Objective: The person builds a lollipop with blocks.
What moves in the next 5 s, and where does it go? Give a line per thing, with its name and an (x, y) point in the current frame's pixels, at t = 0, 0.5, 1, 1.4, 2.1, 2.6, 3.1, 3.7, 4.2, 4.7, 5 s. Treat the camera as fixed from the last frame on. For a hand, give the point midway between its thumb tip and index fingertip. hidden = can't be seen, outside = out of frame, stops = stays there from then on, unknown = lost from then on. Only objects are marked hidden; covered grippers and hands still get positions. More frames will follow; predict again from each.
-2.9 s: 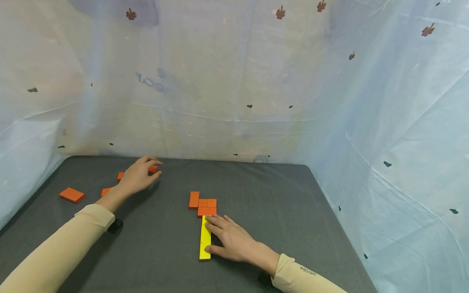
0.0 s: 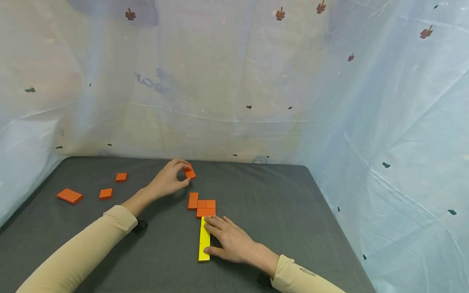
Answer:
orange rectangular block: (189, 172) (212, 181) (223, 196) (223, 199) stops
left hand: (186, 176) (209, 186) (221, 199) (220, 202) (221, 198) (219, 199) (219, 199) (218, 195) (184, 176) (140, 170) (123, 173)

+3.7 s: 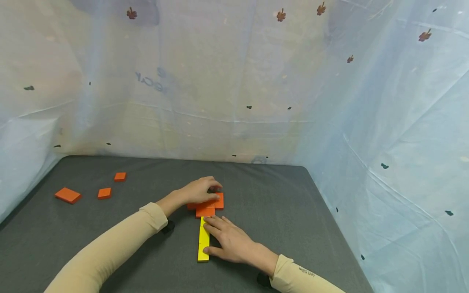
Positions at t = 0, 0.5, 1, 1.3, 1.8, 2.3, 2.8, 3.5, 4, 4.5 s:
small orange square block: (119, 177) (119, 177) (120, 176) (120, 176) (120, 176) (121, 176) (130, 173) (160, 174) (181, 181) (197, 188)
left hand: (217, 194) (183, 176) (139, 170) (122, 172) (115, 176) (116, 177) (124, 175) (155, 176) (177, 183) (193, 190)

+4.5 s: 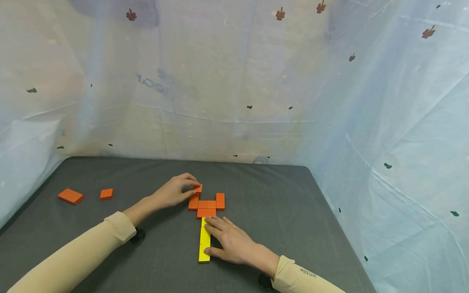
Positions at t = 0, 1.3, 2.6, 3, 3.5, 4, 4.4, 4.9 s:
small orange square block: (198, 188) (203, 195) stops
left hand: (194, 191) (203, 194) (203, 197) (198, 187) (171, 177) (136, 180) (109, 188) (103, 195)

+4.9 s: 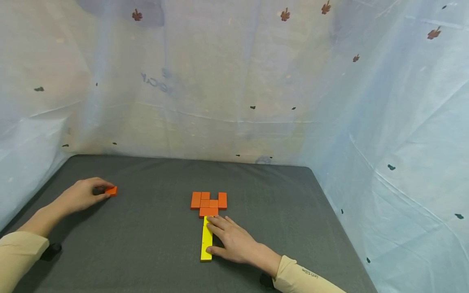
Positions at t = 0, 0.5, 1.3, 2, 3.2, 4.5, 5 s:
small orange square block: (111, 190) (114, 189) (150, 181) (188, 184) (213, 193) stops
left hand: (107, 192) (111, 191) (146, 184) (185, 187) (211, 195) (213, 196) (222, 199)

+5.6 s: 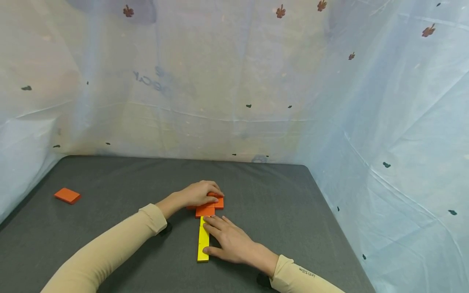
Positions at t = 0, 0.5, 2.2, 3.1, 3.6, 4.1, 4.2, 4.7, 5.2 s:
orange rectangular block: (67, 195) (67, 195) (67, 195) (73, 196) (86, 194) (107, 188) (113, 186) (148, 182) (181, 182)
left hand: (218, 200) (207, 188) (70, 189) (59, 198) (74, 197) (97, 190) (102, 189) (138, 186) (173, 185)

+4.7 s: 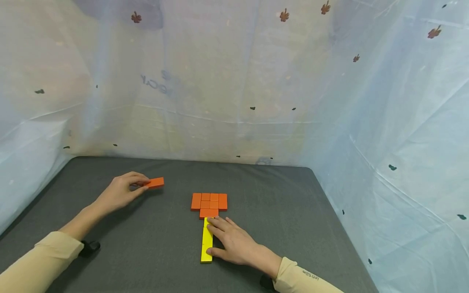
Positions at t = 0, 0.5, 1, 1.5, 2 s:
orange rectangular block: (154, 183) (186, 183) (202, 183) (209, 187) (211, 190)
left hand: (144, 186) (177, 186) (194, 185) (202, 189) (203, 191)

